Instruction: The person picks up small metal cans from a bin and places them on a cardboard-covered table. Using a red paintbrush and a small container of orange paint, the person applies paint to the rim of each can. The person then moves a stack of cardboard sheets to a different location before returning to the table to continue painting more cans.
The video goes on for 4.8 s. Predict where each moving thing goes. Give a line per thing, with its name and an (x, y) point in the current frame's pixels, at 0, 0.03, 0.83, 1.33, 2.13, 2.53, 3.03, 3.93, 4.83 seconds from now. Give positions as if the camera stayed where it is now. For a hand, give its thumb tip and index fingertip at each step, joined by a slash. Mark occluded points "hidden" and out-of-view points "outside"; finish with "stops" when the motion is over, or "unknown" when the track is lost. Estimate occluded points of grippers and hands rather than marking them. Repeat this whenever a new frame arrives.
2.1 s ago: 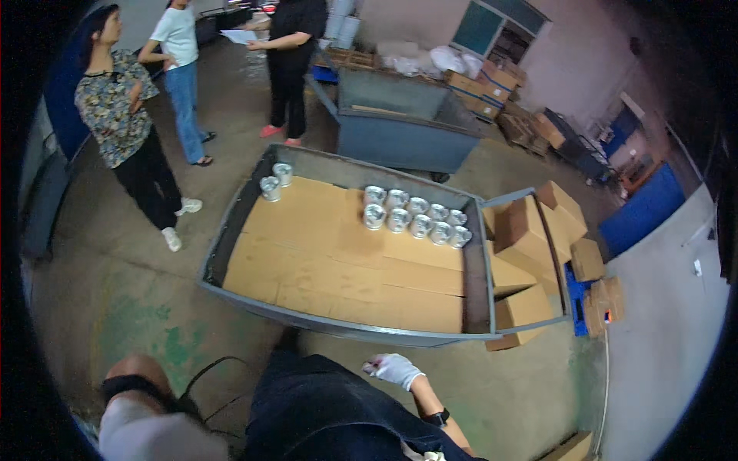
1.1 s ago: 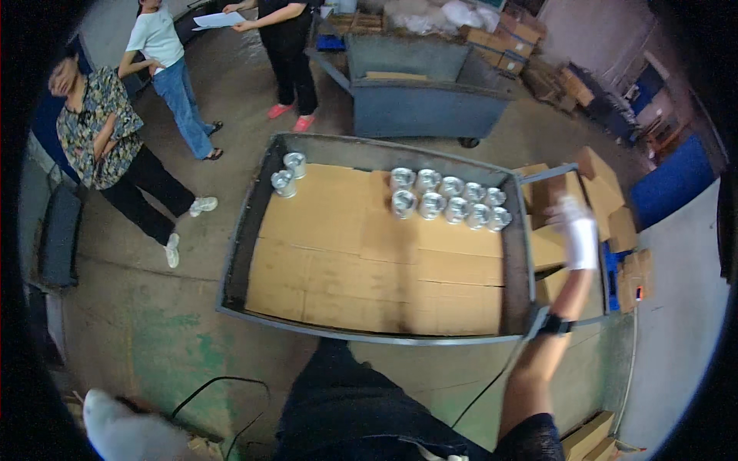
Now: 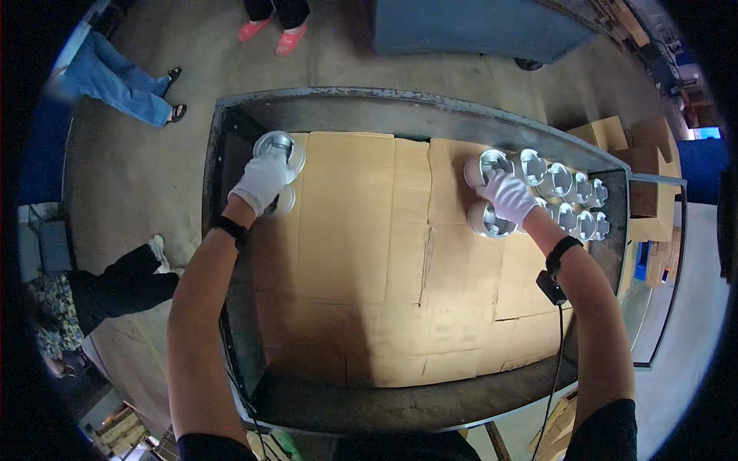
pair of silver pistons: (278, 171) (275, 171) (422, 454) outside outside stops
silver piston: (489, 168) (487, 168) (516, 383) outside outside hidden hidden hidden hidden
silver piston: (491, 219) (489, 218) (469, 414) outside outside hidden hidden hidden hidden
pair of silver pistons: (532, 184) (532, 184) (532, 184) (532, 184) (532, 184) (532, 184) (532, 184) (497, 281) (453, 422)
silver piston: (557, 180) (557, 180) (557, 180) (557, 180) (557, 180) (557, 180) (557, 180) (557, 180) (569, 221)
silver piston: (564, 218) (564, 218) (564, 218) (564, 218) (564, 218) (564, 218) (564, 218) (562, 205) (554, 262)
left hand: (292, 168)/(283, 147) (292, 168)/(283, 147) (409, 460)/(418, 439) outside outside outside/(513, 459) (540, 236)/(539, 211) (495, 286)/(508, 273) (456, 427)/(450, 415)
right hand: (498, 197)/(491, 190) (498, 197)/(491, 191) (507, 418)/(512, 404) outside outside outside (591, 377)/(591, 370) (564, 212)/(560, 202) (562, 240)/(567, 234)

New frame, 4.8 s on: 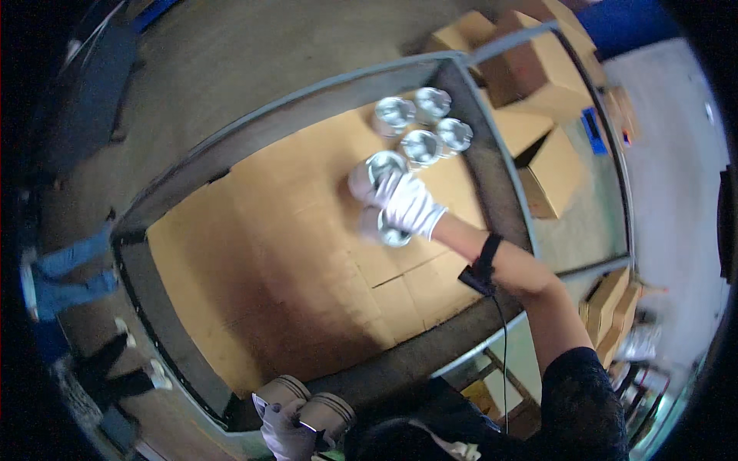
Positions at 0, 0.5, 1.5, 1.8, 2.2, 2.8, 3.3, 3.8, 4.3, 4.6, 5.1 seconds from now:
pair of silver pistons: (304, 409) (375, 420) (541, 452) (536, 452) (536, 459) stops
silver piston: (378, 176) (506, 394) outside outside stops
silver piston: (387, 225) (466, 423) outside outside stops
silver piston: (393, 115) (393, 115) (393, 115) (393, 115) (393, 115) (393, 115) (393, 115) (393, 115) (366, 132) (363, 233) (347, 414)
silver piston: (421, 148) (421, 148) (421, 148) (421, 148) (421, 148) (421, 148) (421, 148) (421, 148) (394, 165) (403, 261) (393, 419)
left hand: (314, 414)/(301, 404) (370, 427)/(369, 408) (539, 453)/(536, 455) (534, 453)/(531, 453) (546, 444)/(548, 445) (400, 412)/(395, 395) (397, 333)/(387, 319) (390, 157)/(376, 147) (385, 154)/(377, 150) (379, 249)/(378, 234) (377, 420)/(363, 410)
right hand: (386, 198)/(391, 188) (487, 416)/(491, 406) outside outside outside outside/(490, 454) (515, 358)/(514, 346) (477, 220)/(472, 215) (472, 185)/(466, 179) (542, 151)/(530, 144) unknown

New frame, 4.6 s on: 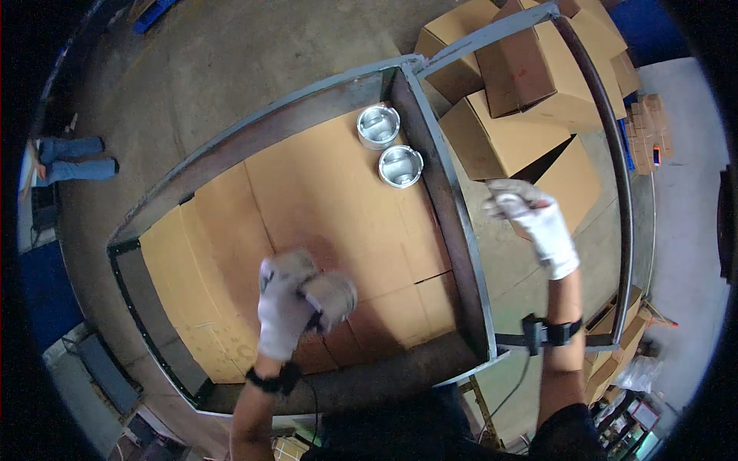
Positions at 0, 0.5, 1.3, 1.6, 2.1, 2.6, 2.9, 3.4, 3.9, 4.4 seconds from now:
silver piston: (288, 274) (272, 414) (290, 421) (282, 428) outside outside outside outside outside outside
silver piston: (330, 300) (314, 426) (335, 433) (324, 437) outside outside outside outside outside outside
pair of silver pistons: (390, 146) (390, 146) (398, 152) (383, 248) (434, 448) outside outside outside stops
left hand: (310, 286)/(309, 272) (299, 423)/(289, 412) (328, 436)/(309, 423) (311, 436)/(300, 426) outside outside outside outside outside unknown

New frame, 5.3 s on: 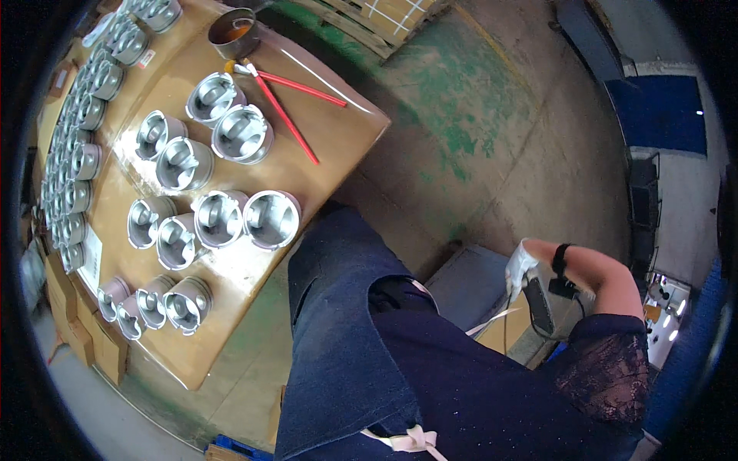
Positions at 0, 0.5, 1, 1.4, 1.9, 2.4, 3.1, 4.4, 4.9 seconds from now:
silver piston: (271, 219) (271, 219) (271, 219) (271, 219) (271, 219) (271, 219) (271, 217) (105, 175) (121, 134)
red paintbrush: (295, 85) (295, 85) (295, 85) (295, 85) (295, 85) (272, 76) (341, 18) outside outside
right hand: (514, 301)/(517, 301) (528, 212)/(539, 207) (558, 175)/(558, 173) (476, 204)/(464, 202) (401, 230)/(401, 230) (298, 94)/(282, 94) outside/(301, 17) (242, 9)/(255, 28) (172, 16)/(178, 49)

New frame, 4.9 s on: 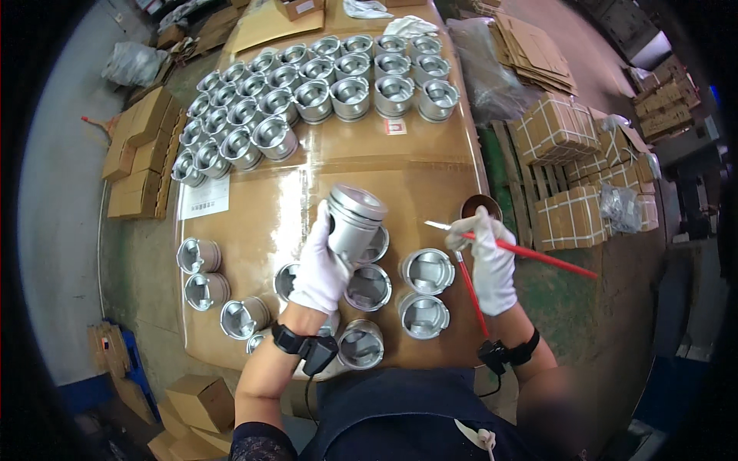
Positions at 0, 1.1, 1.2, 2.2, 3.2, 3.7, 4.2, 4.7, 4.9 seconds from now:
silver piston: (374, 243) (374, 243) (374, 243) (362, 231) (387, 264) (372, 185) (351, 125) stops
silver piston: (353, 222) (337, 178) (332, 168) (310, 134) stops
red paintbrush: (511, 248) (462, 278) (465, 274) (532, 246) (515, 214) (479, 302) (512, 266) (541, 244) (534, 244)
left hand: (329, 214)/(349, 199) (336, 174)/(328, 180) (339, 165)/(324, 167) (385, 245)/(357, 237) (373, 260)/(381, 244) (379, 178)/(363, 182) (369, 140)/(364, 132) (403, 308)/(372, 305) (390, 297)/(363, 296)
right hand: (481, 211)/(454, 229) (386, 263)/(397, 268) (396, 256)/(404, 263) (502, 221)/(492, 232) (457, 198)/(444, 229) (415, 269)/(420, 277) (468, 240)/(459, 254) (507, 217)/(493, 229) (503, 219)/(492, 230)

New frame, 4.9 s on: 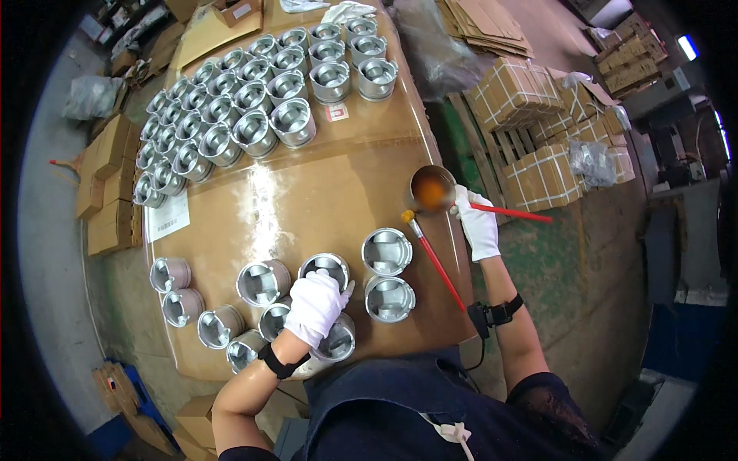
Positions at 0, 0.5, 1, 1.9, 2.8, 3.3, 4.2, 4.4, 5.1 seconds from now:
silver piston: (263, 284) (263, 284) (263, 284) (263, 284) (263, 284) (263, 284) (269, 220) (326, 212) (361, 230)
silver piston: (324, 274) (319, 240) (330, 285) (339, 117) stops
red paintbrush: (496, 210) (454, 265) (459, 191) (493, 238) (649, 253) (516, 156) (490, 229) (470, 261) (498, 250)
left hand: (352, 284)/(326, 287) (283, 241)/(304, 223) (317, 285)/(326, 266) (354, 127)/(349, 121) (175, 444)/(167, 426) (285, 249)/(270, 253) (257, 218)/(270, 205) (289, 208)/(306, 187) (374, 219)/(370, 223)
right hand: (458, 188)/(450, 201) (407, 229)/(388, 254) (390, 196)/(380, 231) (446, 213)/(438, 234) (635, 235)/(624, 245) (468, 155)/(464, 176) (453, 195)/(430, 211) (419, 218)/(399, 233) (400, 224)/(407, 237)

